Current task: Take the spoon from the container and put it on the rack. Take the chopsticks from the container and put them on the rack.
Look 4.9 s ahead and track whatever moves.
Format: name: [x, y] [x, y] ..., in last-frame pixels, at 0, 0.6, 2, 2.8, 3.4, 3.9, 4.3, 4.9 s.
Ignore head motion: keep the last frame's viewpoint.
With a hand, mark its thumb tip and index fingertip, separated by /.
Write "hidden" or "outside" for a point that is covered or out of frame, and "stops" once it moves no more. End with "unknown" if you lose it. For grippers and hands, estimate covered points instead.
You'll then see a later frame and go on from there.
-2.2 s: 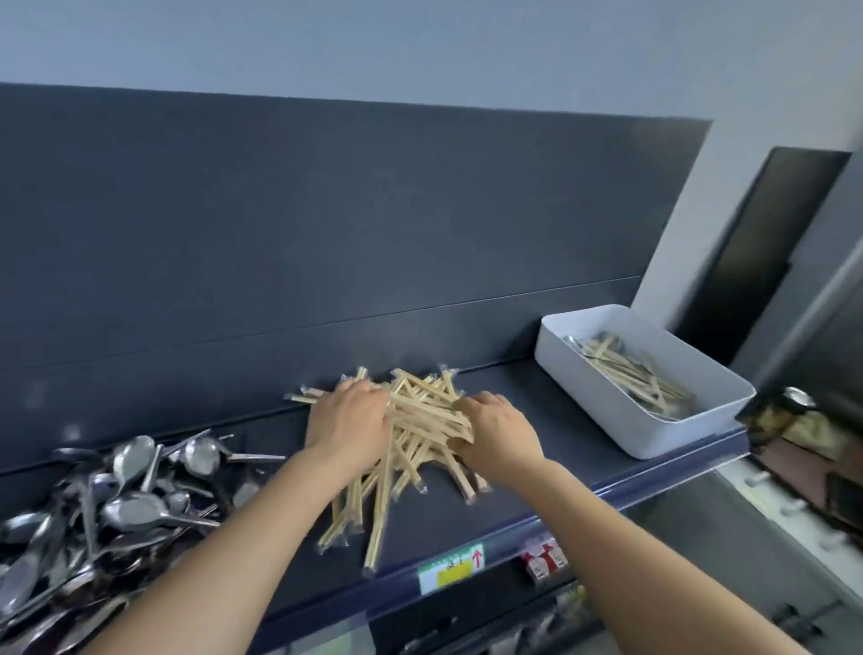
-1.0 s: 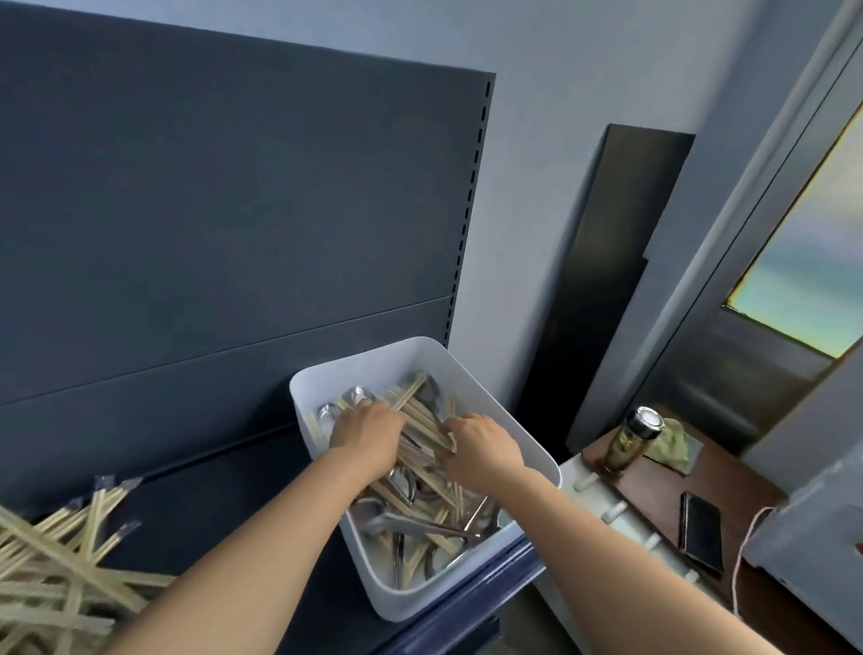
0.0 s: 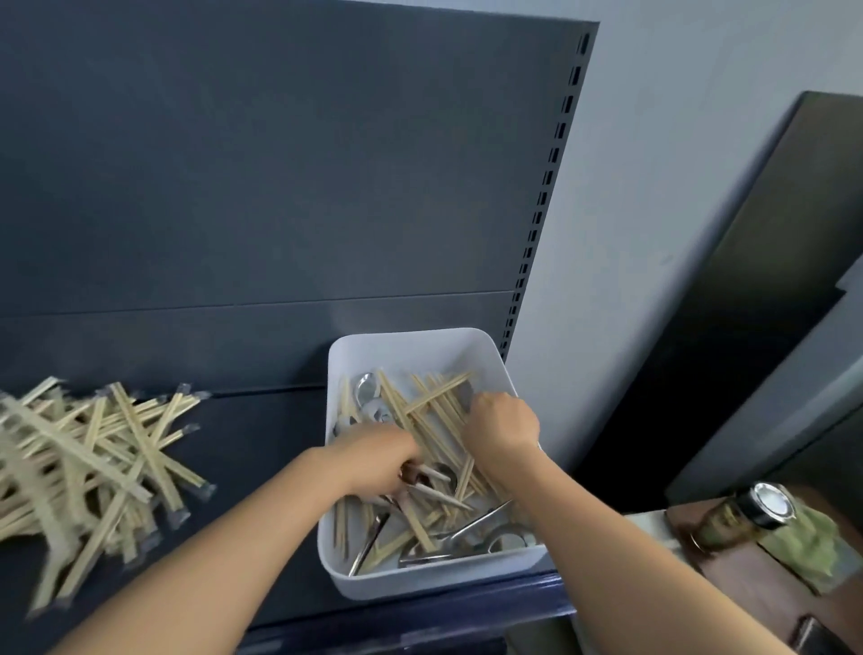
metal spoons: [421, 483] [312, 356] outside outside hidden hidden hidden hidden
metal spoons: [483, 421] [399, 367] outside outside hidden hidden hidden hidden
left hand: [402, 487]/[398, 477] [328, 357]/[333, 384] outside outside outside outside outside [293, 471]/[313, 455]
right hand: [487, 421]/[480, 412] [415, 326]/[429, 354] outside outside outside outside [7, 516]/[58, 461] [382, 528]/[408, 502]

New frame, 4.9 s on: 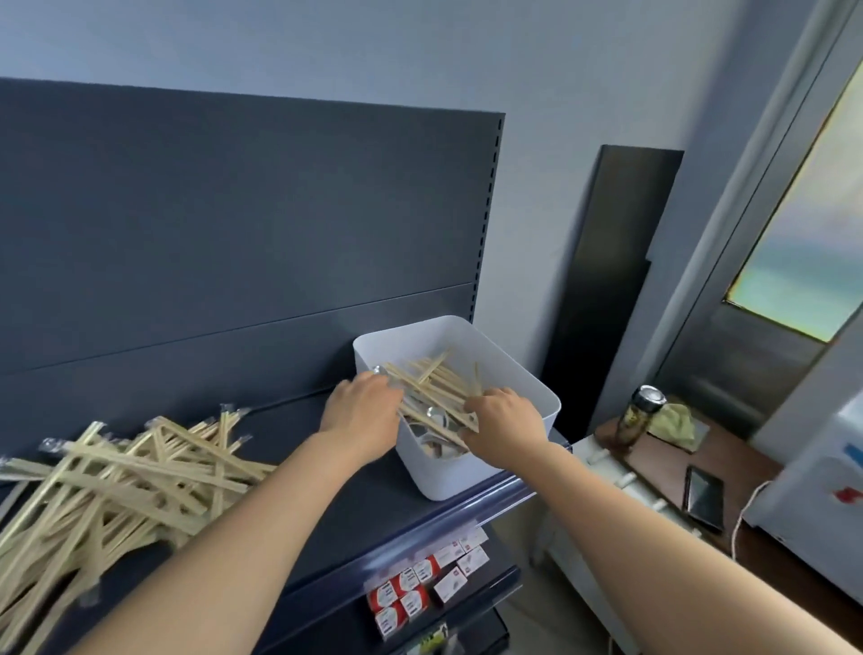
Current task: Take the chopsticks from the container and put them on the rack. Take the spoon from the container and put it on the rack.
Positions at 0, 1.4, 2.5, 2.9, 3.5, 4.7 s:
bunch of wrapped chopsticks: [429, 392] [448, 330] [173, 361] [134, 485] [159, 482] hidden
left hand: [392, 405]/[396, 397] [442, 333]/[442, 331] [159, 373]/[166, 361] [135, 496]/[73, 443] [148, 493]/[105, 455] [432, 440]/[426, 432]
right hand: [463, 423]/[467, 410] [473, 357]/[469, 361] [199, 372]/[191, 373] [153, 474]/[177, 414] [203, 483]/[216, 459] [470, 420]/[463, 408]

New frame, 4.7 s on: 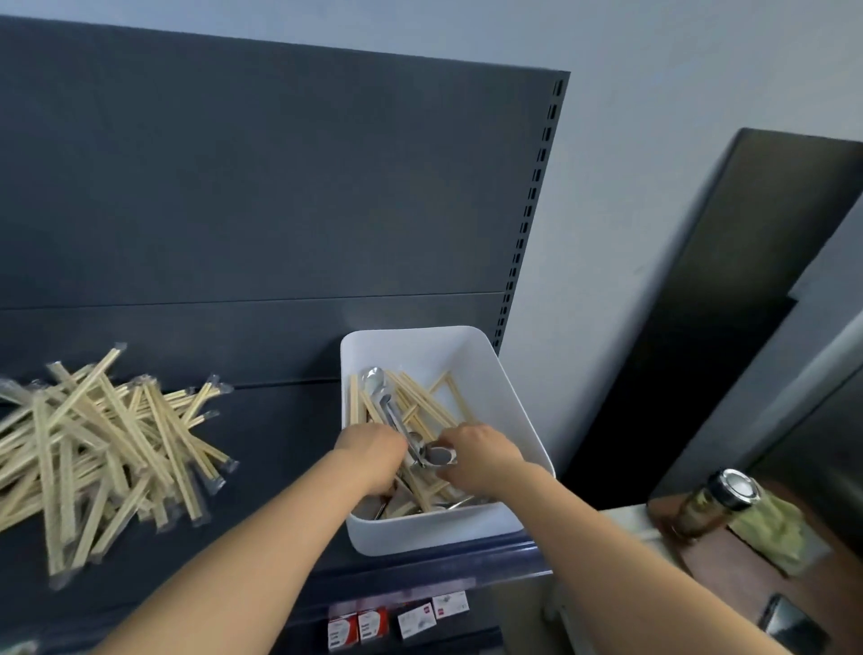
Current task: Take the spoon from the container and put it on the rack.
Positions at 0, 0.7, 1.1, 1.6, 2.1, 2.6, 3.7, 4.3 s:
bunch of metal spoons: [425, 452] [426, 456] [443, 430] [452, 400] [433, 365] [345, 362] outside outside
left hand: [385, 477]/[384, 463] [401, 488]/[386, 483] [396, 431]/[392, 430] [420, 438]/[392, 443] [423, 397]/[404, 416] [325, 358]/[340, 368] outside outside
right hand: [440, 464]/[442, 445] [421, 425]/[433, 426] [467, 413]/[460, 391] [494, 376]/[480, 346] [472, 375]/[450, 366] [385, 362]/[374, 383] outside outside

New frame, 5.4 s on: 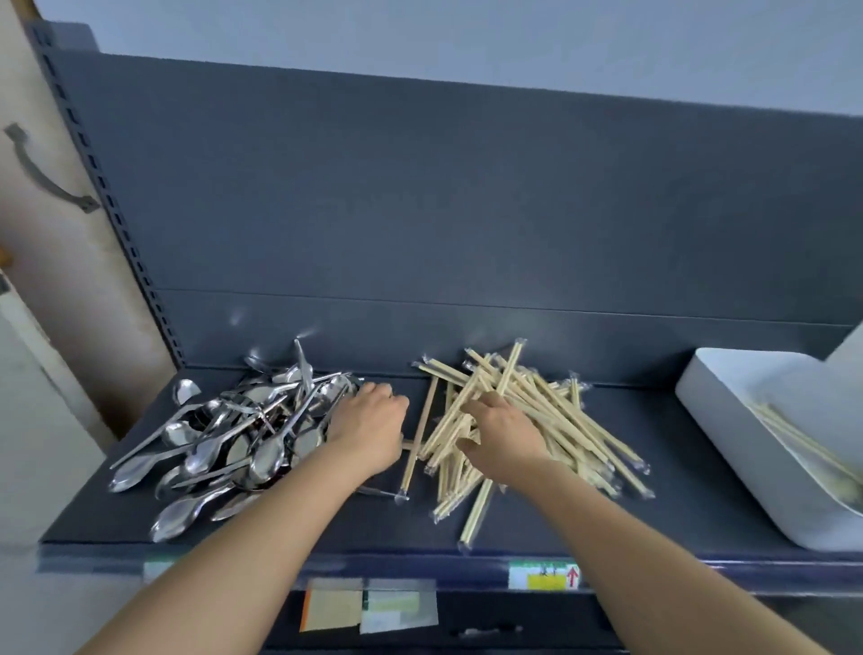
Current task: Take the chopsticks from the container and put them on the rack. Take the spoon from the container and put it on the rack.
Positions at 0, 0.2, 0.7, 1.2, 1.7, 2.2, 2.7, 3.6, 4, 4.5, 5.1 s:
bunch of wrapped chopsticks: hidden [809, 443] [809, 443] [809, 443] [809, 443] [824, 434] outside [583, 388] [530, 422] [563, 423] [563, 423]
left hand: [396, 423]/[401, 403] [465, 411]/[475, 395] [741, 429]/[731, 406] [795, 450]/[800, 447] [748, 483]/[746, 463] [795, 434]/[799, 441] outside [572, 359]/[549, 364] [541, 446]/[501, 382] [549, 418]/[524, 390] [790, 440]/[772, 416]
right hand: [458, 434]/[461, 403] [534, 436]/[537, 406] [801, 463]/[794, 431] outside [827, 464]/[824, 450] [837, 424]/[842, 434] outside [618, 392]/[601, 385] [554, 442]/[543, 395] [603, 443]/[593, 415] [862, 471]/[831, 439]

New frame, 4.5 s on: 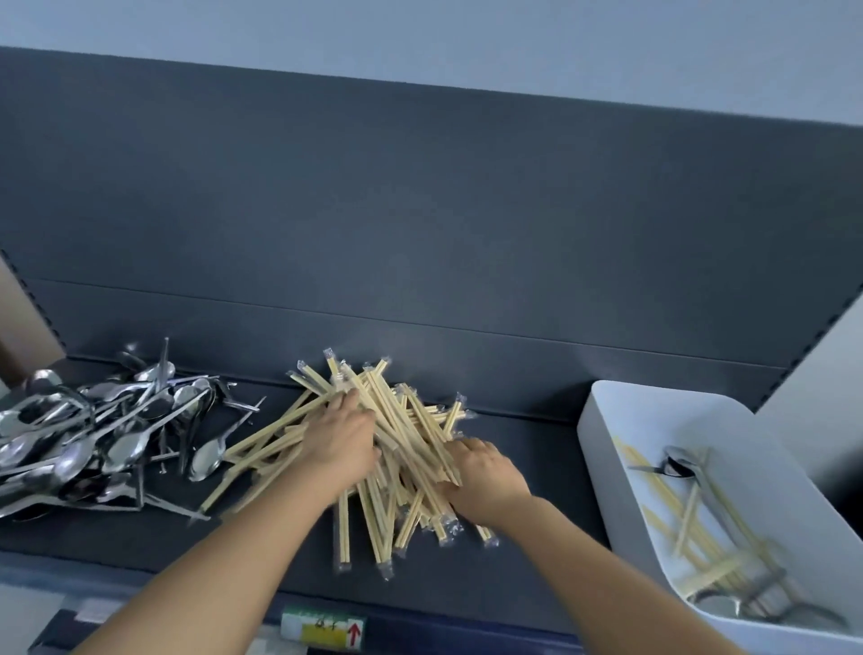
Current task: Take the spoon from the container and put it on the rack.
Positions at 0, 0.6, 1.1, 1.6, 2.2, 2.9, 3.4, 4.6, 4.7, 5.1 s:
bunch of metal spoons: [758, 604] [758, 604] [758, 604] [739, 597] [717, 504] [724, 476] [680, 434] [110, 437] [101, 417] [123, 391]
left hand: [384, 445]/[372, 411] [626, 501]/[618, 468] [712, 586]/[712, 560] [710, 596]/[693, 589] [676, 480]/[672, 491] [691, 433]/[687, 448] [646, 423]/[645, 424] [79, 450]/[82, 432] [67, 431]/[68, 410] [87, 407]/[93, 385]
right hand: [438, 480]/[446, 446] [715, 549]/[694, 504] [810, 611]/[801, 594] [793, 617]/[782, 608] [736, 482]/[741, 487] [734, 449]/[767, 478] [715, 403]/[740, 451] [167, 397]/[169, 429] [152, 385]/[150, 413] [153, 377]/[163, 375]

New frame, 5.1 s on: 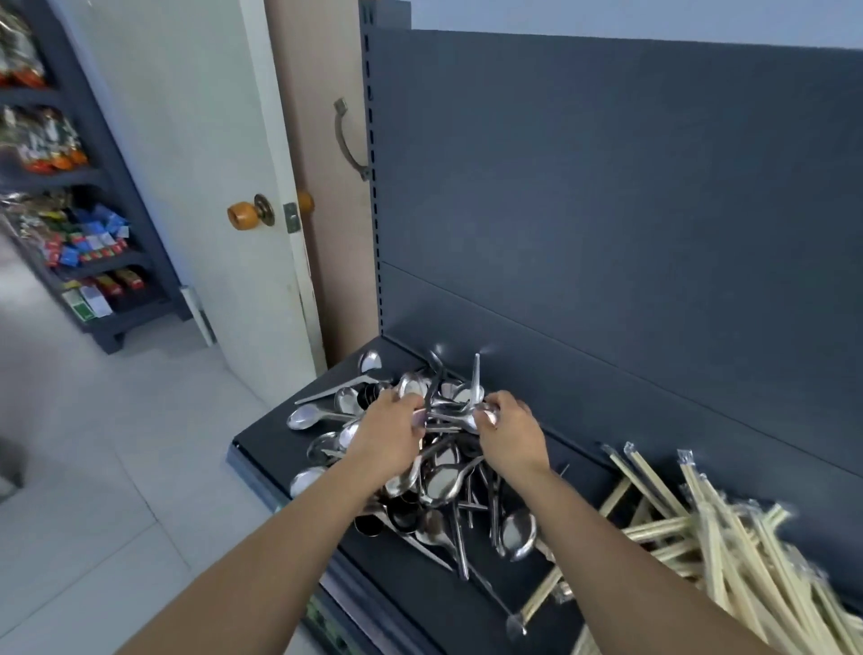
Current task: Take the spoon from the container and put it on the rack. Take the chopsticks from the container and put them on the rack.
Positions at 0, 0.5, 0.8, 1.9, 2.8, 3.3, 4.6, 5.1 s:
bunch of metal spoons: [452, 416] [466, 427] [481, 436] hidden hidden hidden hidden hidden
left hand: [420, 421]/[424, 395] [439, 436]/[445, 394] [457, 469]/[466, 431] outside outside outside outside outside
right hand: [479, 409]/[483, 406] [481, 440]/[507, 395] [511, 491]/[540, 441] outside outside outside outside outside

